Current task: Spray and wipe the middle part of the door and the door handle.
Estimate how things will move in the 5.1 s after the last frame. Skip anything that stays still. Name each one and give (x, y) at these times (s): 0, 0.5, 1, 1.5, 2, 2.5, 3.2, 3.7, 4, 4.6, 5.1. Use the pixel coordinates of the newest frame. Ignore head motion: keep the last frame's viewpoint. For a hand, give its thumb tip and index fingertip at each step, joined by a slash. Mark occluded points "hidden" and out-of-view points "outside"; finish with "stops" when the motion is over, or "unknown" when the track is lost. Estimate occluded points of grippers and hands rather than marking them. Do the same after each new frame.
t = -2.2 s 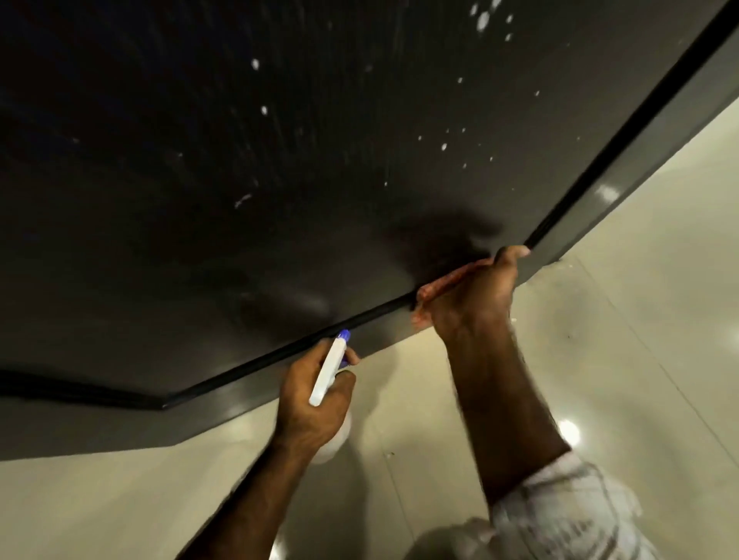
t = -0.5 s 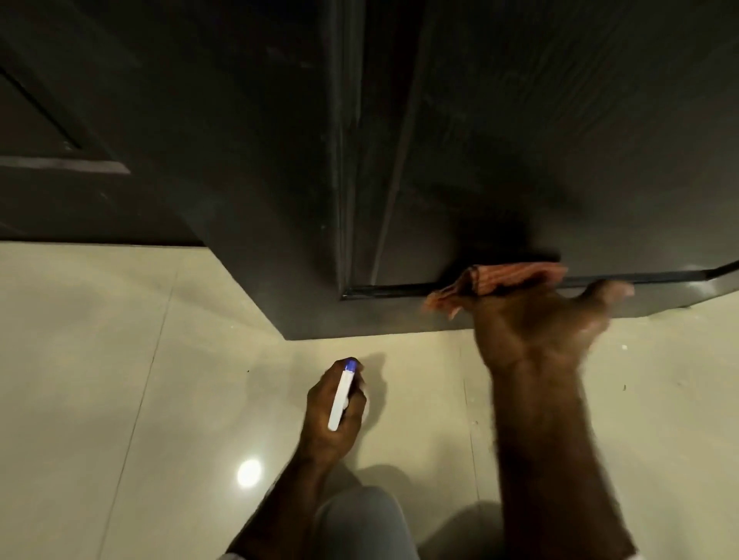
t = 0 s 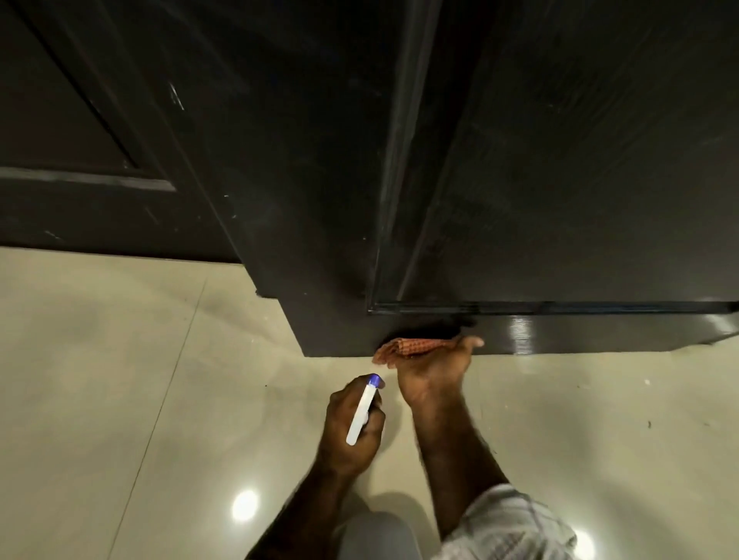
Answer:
white spray bottle with blue nozzle: (364, 413) (349, 412) (340, 393) (338, 392) (318, 401) (309, 409) (300, 412) (287, 357) (233, 358) (187, 287) (193, 421)
orange checked cloth: (412, 348) (417, 349) (388, 359) (411, 360) (380, 353) (352, 340) (329, 347) (307, 167) (261, 25) hidden (340, 302)
left hand: (374, 405)/(379, 381) (364, 402)/(356, 381) (361, 385)/(337, 363) (358, 382)/(345, 361) (336, 386)/(329, 372) (324, 394)/(314, 378) (318, 391)/(305, 377) (319, 350)/(298, 325) (252, 333)/(220, 308) (212, 190)/(227, 168) (215, 332)/(224, 322)
right hand: (474, 334)/(431, 318) (463, 350)/(434, 344) (391, 358)/(398, 347) (422, 357)/(421, 349) (388, 365)/(382, 351) (349, 363)/(332, 344) (328, 360)/(311, 344) (320, 214)/(287, 167) (259, 109)/(231, 21) unknown

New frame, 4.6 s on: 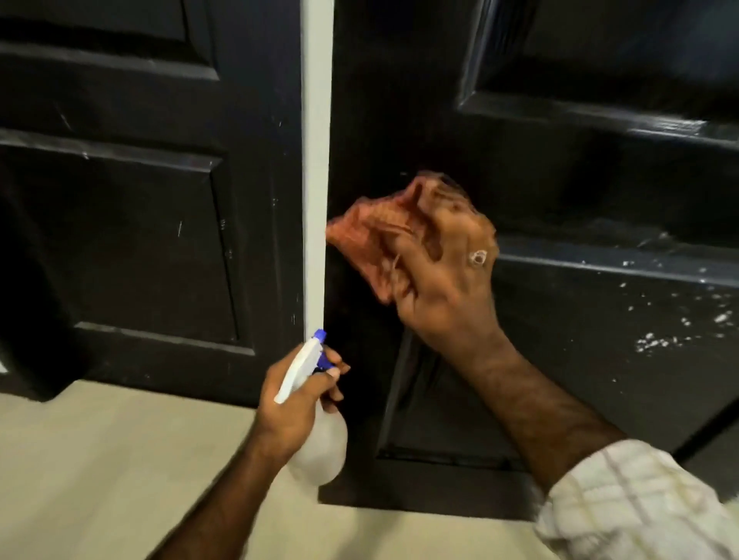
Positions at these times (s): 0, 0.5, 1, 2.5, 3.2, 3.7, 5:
white spray bottle with blue nozzle: (314, 416) (280, 503) (302, 422) (328, 268) (471, 308) (367, 304) (334, 365)
orange checked cloth: (393, 229) (360, 443) (398, 302) (482, 126) outside (490, 170) (508, 248)
left hand: (329, 377)/(338, 370) (300, 447)/(304, 442) (328, 370)/(333, 371) (368, 180)/(380, 187) (532, 225)/(529, 239) (417, 223)/(426, 233) (387, 290)/(378, 301)
right hand: (398, 265)/(398, 226) (380, 485)/(347, 463) (392, 339)/(388, 311) (449, 162)/(477, 97) outside (477, 231)/(459, 170) (495, 263)/(521, 222)

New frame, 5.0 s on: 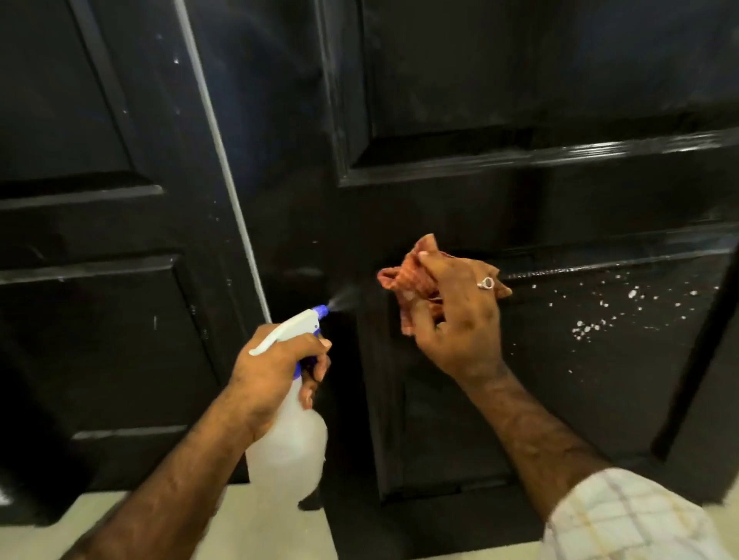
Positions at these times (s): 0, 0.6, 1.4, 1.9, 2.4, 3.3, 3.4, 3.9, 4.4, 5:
white spray bottle with blue nozzle: (289, 421) (387, 393) (506, 377) (507, 384) (412, 408) (349, 438) (333, 453) (304, 494) (325, 507) (332, 509)
orange checked cloth: (425, 281) (578, 286) (592, 320) (596, 311) (505, 327) (464, 319) (441, 333) (432, 406) (403, 342) (406, 324)
left hand: (324, 343)/(322, 353) (420, 324)/(424, 332) (538, 321)/(534, 329) (534, 323)/(536, 327) (430, 340)/(436, 345) (366, 366)/(372, 372) (353, 387)/(360, 393) (325, 420)/(331, 427) (339, 440)/(345, 444) (339, 448)/(341, 447)
right hand: (419, 295)/(428, 257) (550, 302)/(569, 262) (552, 349)/(560, 315) (565, 336)/(571, 301) (485, 361)/(480, 334) (431, 350)/(433, 309) (424, 364)/(413, 329) (430, 435)/(384, 421) (380, 361)/(383, 332) (397, 351)/(387, 336)

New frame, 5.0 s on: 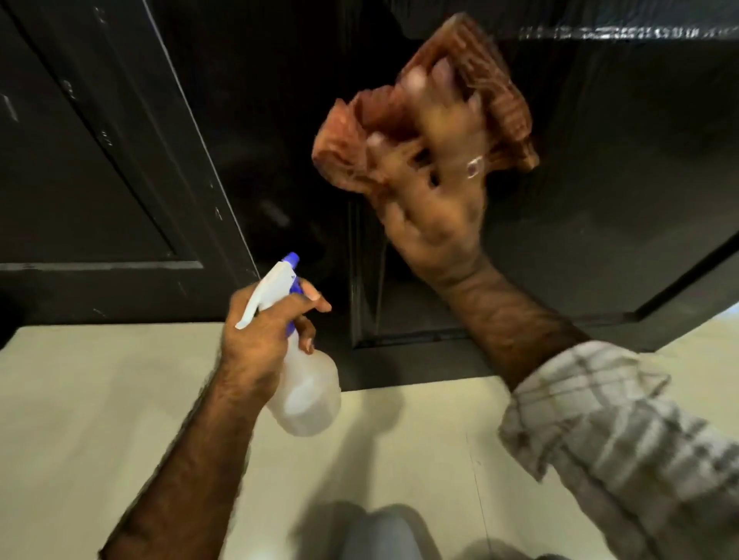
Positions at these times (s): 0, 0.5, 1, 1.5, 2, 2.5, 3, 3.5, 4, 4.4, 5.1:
white spray bottle with blue nozzle: (298, 360) (338, 400) (428, 466) (463, 467) (440, 431) (437, 429) (436, 424) (425, 416) (415, 366) (398, 377) (404, 376)
orange checked cloth: (421, 115) (415, 351) (517, 424) (510, 423) (503, 288) (445, 321) (461, 342) (521, 338) (475, 267) (428, 343) (447, 342)
left hand: (306, 294)/(309, 294) (361, 344)/(363, 352) (466, 429)/(453, 411) (483, 438)/(480, 431) (449, 408)/(436, 396) (446, 407)/(446, 397) (440, 397)/(436, 391) (434, 398)/(422, 385) (419, 326)/(416, 334) (385, 326)/(398, 331) (385, 322)/(401, 325)
right hand: (399, 163)/(386, 135) (402, 367)/(387, 352) (536, 420)/(510, 407) (528, 432)/(511, 417) (483, 307)/(498, 292) (454, 327)/(456, 310) (453, 341)/(458, 328) (524, 344)/(529, 332) (483, 272)/(490, 263) (440, 344)/(439, 334) (455, 349)/(456, 335)

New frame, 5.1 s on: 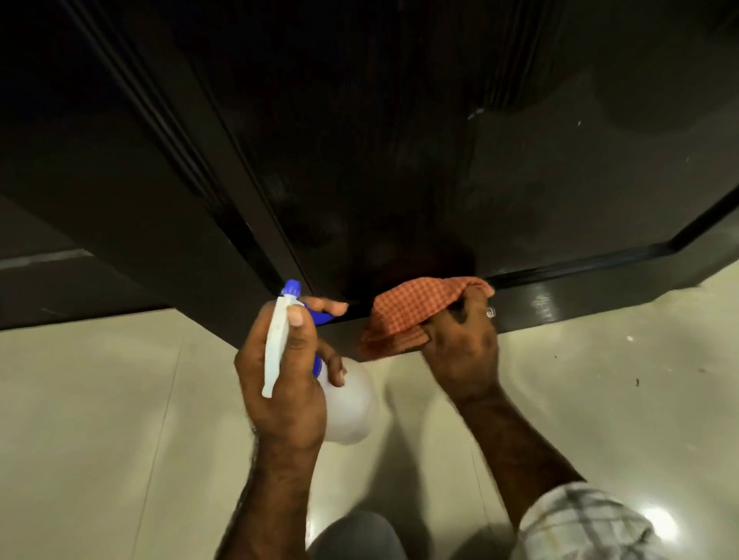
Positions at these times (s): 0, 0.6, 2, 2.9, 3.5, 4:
white spray bottle with blue nozzle: (323, 375) (331, 365) (343, 322) (424, 297) (433, 277) (484, 258)
orange checked cloth: (416, 309) (408, 297) (499, 66) (569, 246) (589, 233) (588, 213)
left hand: (287, 303)/(320, 302) (308, 299)/(336, 304) (329, 232)/(357, 245) (423, 142)/(445, 187) (417, 103)/(459, 149) (492, 86)/(510, 144)
right hand: (426, 317)/(427, 299) (420, 306)/(419, 290) (437, 118)/(471, 83) (560, 249)/(558, 230) (590, 244)/(582, 227) (587, 233)/(583, 222)

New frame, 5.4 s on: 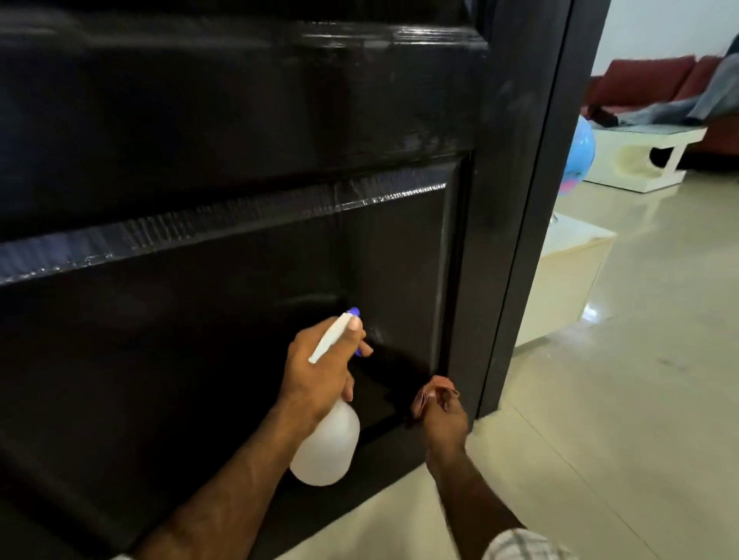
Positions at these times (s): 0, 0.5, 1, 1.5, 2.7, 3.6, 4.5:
white spray bottle with blue nozzle: (328, 416) (363, 344) (338, 433) (335, 334) (301, 180) (68, 85) hidden
orange checked cloth: (433, 393) (448, 273) (384, 431) (410, 365) (413, 130) (406, 44) (209, 29)
left hand: (352, 317)/(364, 339) (379, 244)/(394, 270) (359, 350)/(371, 368) (357, 275)/(374, 297) (346, 104)/(350, 123) (149, 9)/(167, 51) unknown
right hand: (428, 393)/(437, 386) (447, 286)/(445, 270) (378, 440)/(362, 441) (421, 360)/(407, 351) (396, 164)/(402, 129) (380, 78)/(388, 76) (151, 98)/(186, 93)

